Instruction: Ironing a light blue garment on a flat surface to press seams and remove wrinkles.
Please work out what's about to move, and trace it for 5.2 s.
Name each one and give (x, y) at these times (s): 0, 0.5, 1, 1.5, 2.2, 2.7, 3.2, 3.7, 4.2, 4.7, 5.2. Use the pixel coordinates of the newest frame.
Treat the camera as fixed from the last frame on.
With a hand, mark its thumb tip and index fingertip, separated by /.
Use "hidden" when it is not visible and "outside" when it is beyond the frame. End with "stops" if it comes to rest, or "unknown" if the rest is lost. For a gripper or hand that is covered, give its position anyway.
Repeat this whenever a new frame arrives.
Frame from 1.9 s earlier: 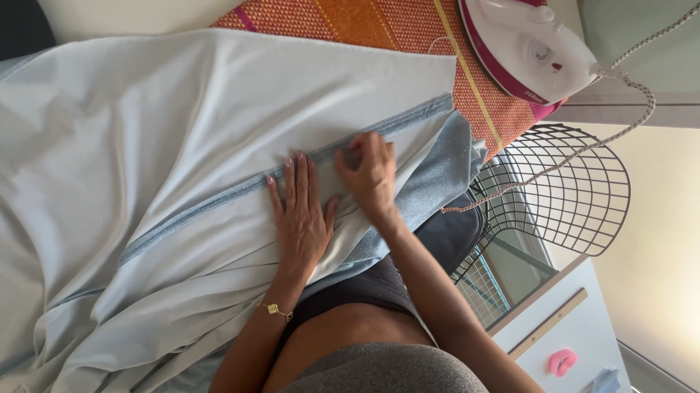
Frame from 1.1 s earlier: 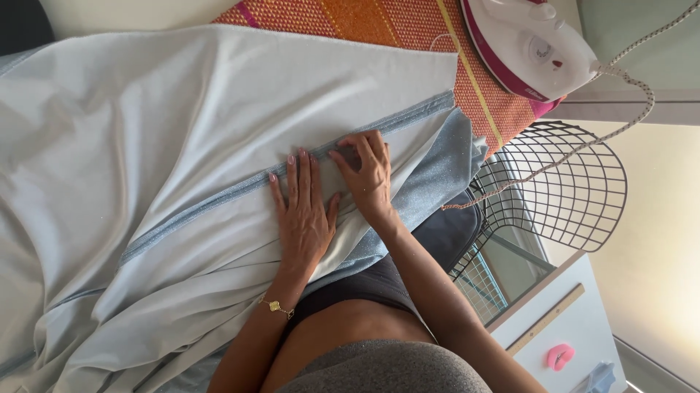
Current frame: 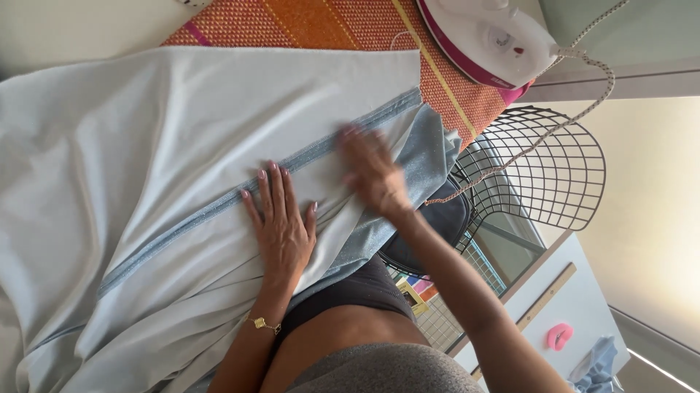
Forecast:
white and magenta steam iron: (488, 37) (488, 37) (486, 35) (390, 113) (264, 190) (233, 202) (208, 214) (201, 218) (200, 219) (213, 205) (254, 194)
left hand: (316, 205)/(287, 170) (318, 206)/(301, 172) (191, 224)/(183, 226) (198, 214)/(188, 223) (179, 227)/(161, 233) (153, 241)/(133, 251) (142, 256)/(119, 265) (138, 253)/(119, 265) (133, 256)/(115, 269) (135, 254)/(105, 256) (176, 266)/(164, 248)
right hand: (343, 178)/(343, 137) (361, 155)/(358, 123) (479, 21)/outside (396, 133)/(407, 81) (268, 220)/(273, 176) (239, 230)/(246, 185) (217, 239)/(223, 197) (214, 241)/(217, 199) (213, 241)/(217, 198) (222, 226)/(228, 182) (260, 215)/(266, 170)

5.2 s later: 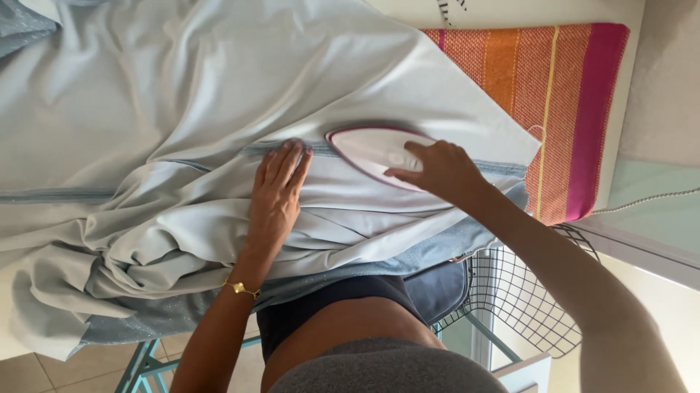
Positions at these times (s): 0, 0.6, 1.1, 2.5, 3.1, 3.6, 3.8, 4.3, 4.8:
white and magenta steam iron: (392, 158) (399, 164) (394, 161) (431, 169) (495, 163) (599, 168) (595, 175) stops
left hand: (295, 174)/(310, 152) (295, 171)/(308, 150) (296, 168)/(308, 149) (291, 169)/(315, 148) (291, 170)/(317, 149) (293, 184)/(319, 150) (362, 185)/(370, 157) (372, 182)/(374, 149) (370, 182)/(373, 149)
right hand: (390, 176)/(407, 148) (394, 182)/(411, 158) (392, 181)/(408, 153) (427, 183)/(444, 161) (493, 163)/(511, 154) (606, 151)/(634, 148) (410, 167)/(425, 154) (378, 157)/(397, 149) (390, 159)/(403, 148)

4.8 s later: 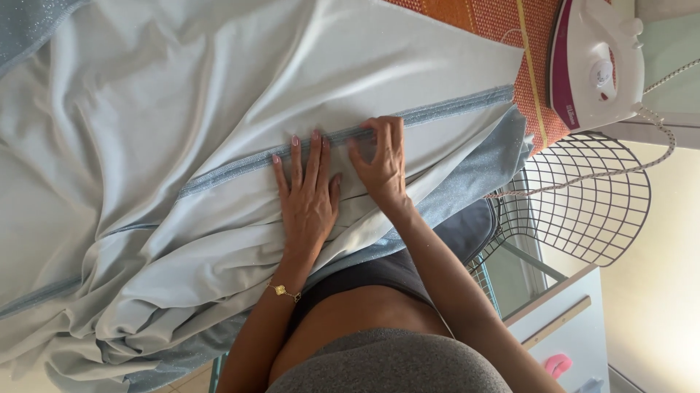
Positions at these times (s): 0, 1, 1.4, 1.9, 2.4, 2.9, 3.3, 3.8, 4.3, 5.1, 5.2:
left hand: (339, 174)/(326, 140) (339, 176)/(327, 143) (340, 175)/(327, 142) (340, 176)/(327, 142) (339, 176)/(326, 142) (341, 176)/(327, 143) (343, 178)/(327, 144) (344, 178)/(329, 144) (394, 170)/(406, 144) (476, 139)/(499, 108) (470, 144)/(493, 112)
right hand: (353, 140)/(362, 125) (404, 119)/(407, 122) (374, 130)/(390, 119) (368, 135)/(386, 120) (407, 121)/(427, 112) (447, 115)/(459, 111) (464, 110)/(473, 106) (401, 152)/(435, 104) (491, 126)/(523, 92) (615, 52)/(691, 28) (619, 48)/(636, 59)

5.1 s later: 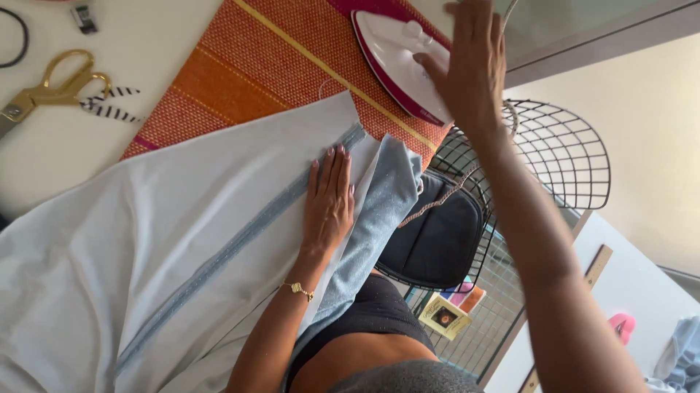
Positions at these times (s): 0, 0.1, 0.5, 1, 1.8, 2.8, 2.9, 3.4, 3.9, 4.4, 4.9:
white and magenta steam iron: (407, 66) (409, 66) (393, 76) (364, 127) (334, 148) (225, 253) (219, 254) (234, 255) (293, 202) (316, 174) (327, 165)
left hand: (352, 185)/(348, 153) (348, 191)/(342, 161) (322, 226)/(304, 195) (304, 241)/(282, 213) (274, 269)/(243, 246) (194, 330)/(149, 322) (195, 329)/(152, 321) (193, 331)/(151, 322) (242, 275)/(199, 264) (244, 277)/(199, 265) (239, 281)/(196, 266)
right hand: (413, 54)/(448, 9) (419, 46)/(439, 47) (393, 102)/(396, 67) (377, 146)/(368, 121) (351, 163)/(343, 130) (234, 271)/(231, 229) (229, 275)/(230, 231) (244, 274)/(244, 230) (304, 222)/(305, 182) (331, 195)/(330, 158) (340, 184)/(341, 149)

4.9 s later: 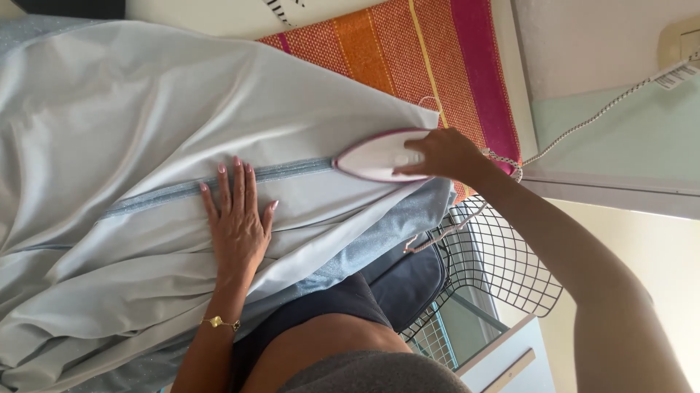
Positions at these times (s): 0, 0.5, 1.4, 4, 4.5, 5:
white and magenta steam iron: (392, 156) (400, 148) (355, 152) (492, 114) stops
light blue garment: (164, 205) (164, 205) (164, 205) (217, 343) (163, 159) (214, 145)
right hand: (396, 175)/(407, 152) (404, 162)/(416, 138) (360, 174)/(369, 144) (535, 254)/(546, 251) (526, 245)/(532, 257) (498, 228)/(495, 237)

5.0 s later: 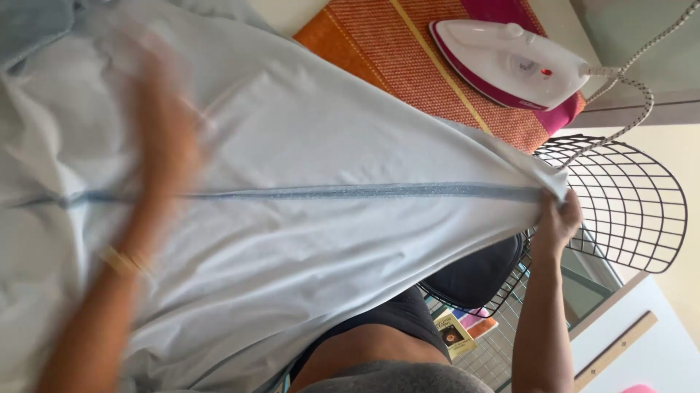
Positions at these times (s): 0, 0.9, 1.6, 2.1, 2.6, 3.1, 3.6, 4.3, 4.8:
light blue garment: (219, 202) (182, 218) (168, 221) (175, 221) (179, 223) (178, 228) (181, 239) (210, 239) (210, 239)
left hand: (233, 140)/(240, 109) (298, 223)/(293, 196) (262, 213)/(255, 192) (258, 213)/(251, 193) (254, 212)/(249, 195) (250, 213)/(247, 196) (251, 214)/(245, 195) (264, 209)/(249, 188) (269, 215)/(259, 193)
right hand: (554, 192)/(553, 202) (387, 212)/(383, 185) (281, 184)/(289, 181) (256, 193)/(264, 186) (248, 191)/(255, 184) (240, 183)/(245, 181) (241, 183)/(244, 178) (268, 189)/(259, 187) (533, 63)/(589, 28)

